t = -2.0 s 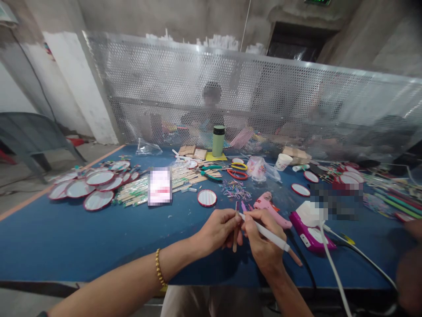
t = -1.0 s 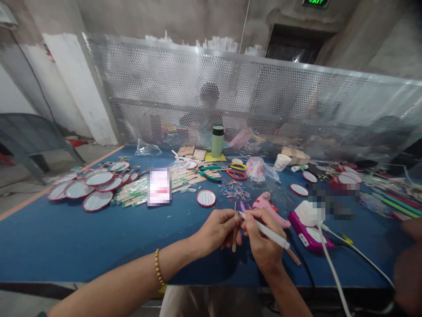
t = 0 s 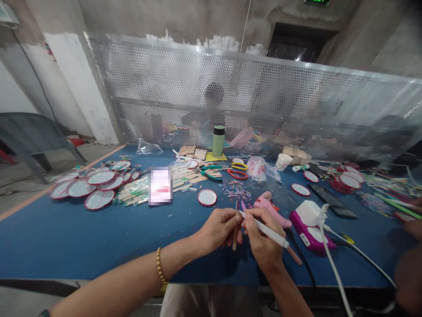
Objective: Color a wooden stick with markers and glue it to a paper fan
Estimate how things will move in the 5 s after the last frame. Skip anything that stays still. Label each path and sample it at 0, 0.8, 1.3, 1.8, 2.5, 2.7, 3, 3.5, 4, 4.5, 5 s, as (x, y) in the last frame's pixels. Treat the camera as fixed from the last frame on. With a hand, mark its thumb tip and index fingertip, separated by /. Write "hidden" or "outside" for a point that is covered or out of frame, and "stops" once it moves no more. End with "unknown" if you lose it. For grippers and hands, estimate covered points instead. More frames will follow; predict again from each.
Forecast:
wooden craft stick: (236, 225) (235, 225) (236, 225) (236, 226) (235, 226) (236, 226) (236, 225) (236, 226) (236, 225) (239, 229) (224, 227)
white marker: (264, 228) (262, 230) (264, 230) (264, 231) (265, 229) (264, 230) (265, 230) (265, 229) (269, 225) (272, 234) (253, 226)
left hand: (251, 212)/(241, 231) (250, 214)/(241, 232) (252, 213)/(241, 232) (251, 213)/(241, 233) (251, 213)/(240, 233) (251, 213)/(241, 233) (250, 213)/(241, 233) (250, 213)/(241, 232) (248, 218)/(242, 230) (250, 222)/(244, 235) (232, 219)/(229, 231)
right hand: (247, 212)/(243, 216) (245, 214)/(241, 218) (247, 214)/(244, 218) (247, 214)/(244, 219) (248, 214)/(245, 218) (247, 213)/(245, 218) (249, 212)/(245, 218) (249, 212)/(245, 218) (249, 210)/(248, 208) (253, 217)/(250, 226) (238, 215)/(236, 216)

